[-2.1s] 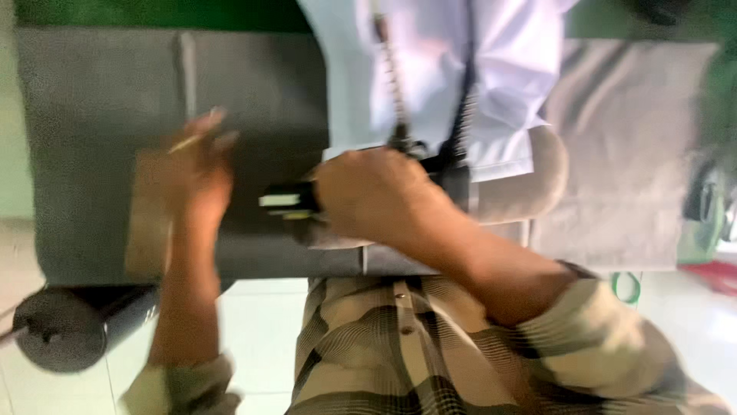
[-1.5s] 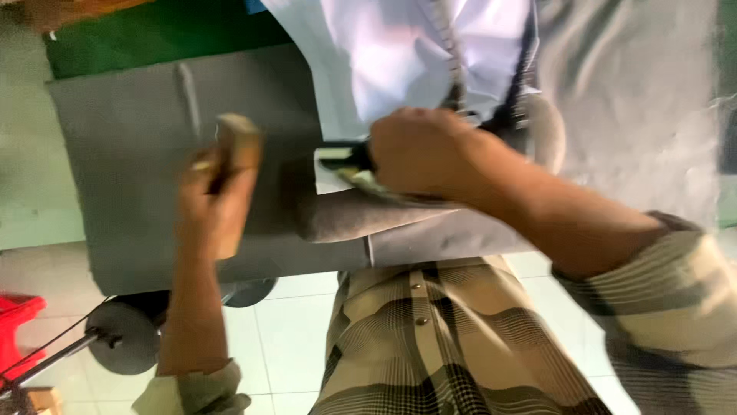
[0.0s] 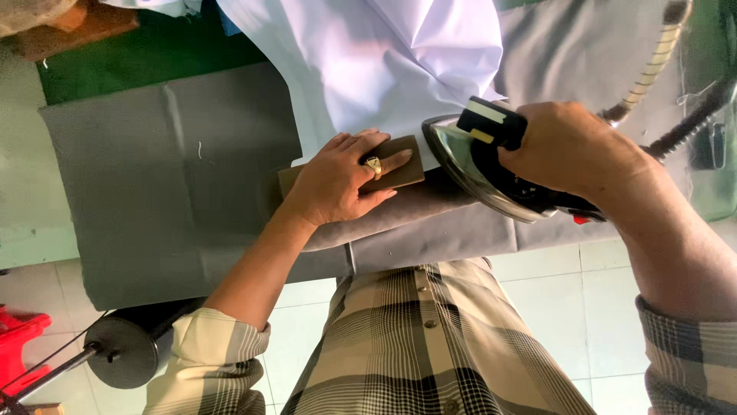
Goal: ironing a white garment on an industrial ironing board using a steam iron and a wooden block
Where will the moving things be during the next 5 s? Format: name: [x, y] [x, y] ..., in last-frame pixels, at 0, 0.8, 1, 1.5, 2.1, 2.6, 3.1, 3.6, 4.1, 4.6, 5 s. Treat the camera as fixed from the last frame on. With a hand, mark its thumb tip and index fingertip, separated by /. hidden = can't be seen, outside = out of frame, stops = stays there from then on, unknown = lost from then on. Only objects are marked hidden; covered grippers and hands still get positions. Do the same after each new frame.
black and steel steam iron: [512, 171] [563, 187] [575, 191] [589, 204] [597, 156] [441, 163] [397, 160] [364, 174] [356, 182] [345, 191] [349, 190]
wooden block: [352, 173] [392, 158] [402, 156] [433, 149] [377, 168] [283, 204] [270, 207] [198, 219] stops
left hand: [393, 193]/[406, 156] [431, 181]/[452, 141] [442, 179]/[464, 136] [477, 168]/[491, 126] [423, 190]/[437, 144] [321, 215]/[323, 177] [301, 216]/[297, 180] [210, 212]/[191, 184] [303, 215]/[262, 189] [313, 228]/[278, 191] [311, 224]/[291, 195]
right hand: [510, 144]/[520, 154] [566, 166]/[576, 176] [576, 170]/[590, 180] [591, 188]/[612, 195] [597, 143]/[636, 141] [435, 149]/[454, 148] [390, 155]/[419, 156] [353, 172]/[384, 169] [341, 177]/[370, 172] [328, 186]/[356, 181] [330, 187]/[354, 176]

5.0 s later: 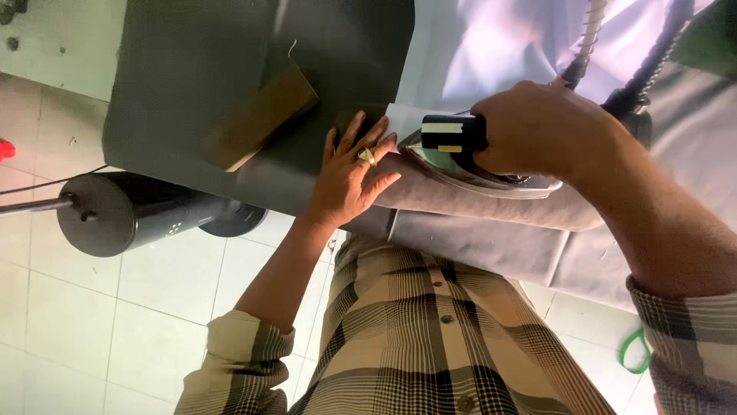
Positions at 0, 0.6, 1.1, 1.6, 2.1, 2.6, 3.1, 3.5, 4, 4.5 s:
black and steel steam iron: [484, 158] [528, 163] [589, 171] [608, 169] [477, 157] [403, 149] [402, 152] [403, 153] [410, 150] [469, 149]
left hand: [399, 175]/[396, 137] [430, 194]/[414, 128] [432, 195]/[433, 146] [432, 195]/[430, 145] [395, 191]/[384, 148] [573, 212]/[593, 209] [633, 182]/[644, 148] [632, 206]/[634, 185] [343, 195]/[343, 176] [289, 115]/[280, 71]
right hand: [469, 146]/[492, 147] [514, 156]/[539, 160] [602, 153]/[614, 153] [622, 155]/[642, 156] [450, 154]/[476, 148] [368, 161]/[395, 141] [359, 164]/[387, 143] [352, 166]/[392, 139] [349, 163]/[392, 139] [421, 164]/[464, 146]

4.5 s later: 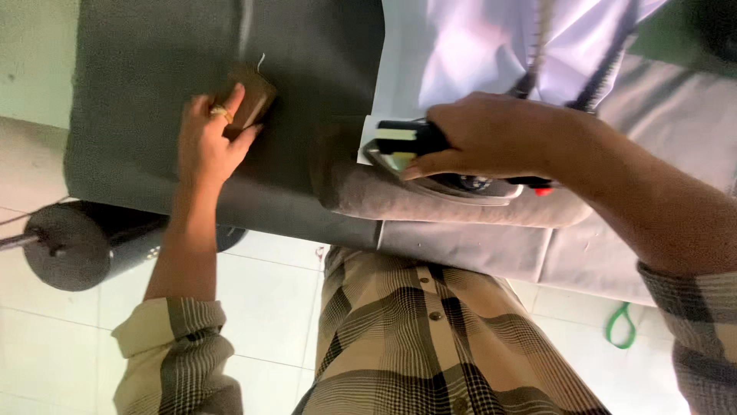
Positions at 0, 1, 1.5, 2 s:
black and steel steam iron: [449, 164] [616, 215] [611, 231] [670, 256]
wooden block: [230, 121] [445, 173] [451, 184] [495, 169]
left hand: [260, 132]/[246, 88] [488, 207]/[524, 163] [495, 212]/[528, 171] [542, 203]/[587, 158]
right hand: [401, 183]/[444, 159] [605, 169]/[620, 186] [607, 193]/[612, 207] [662, 226]/[676, 248]

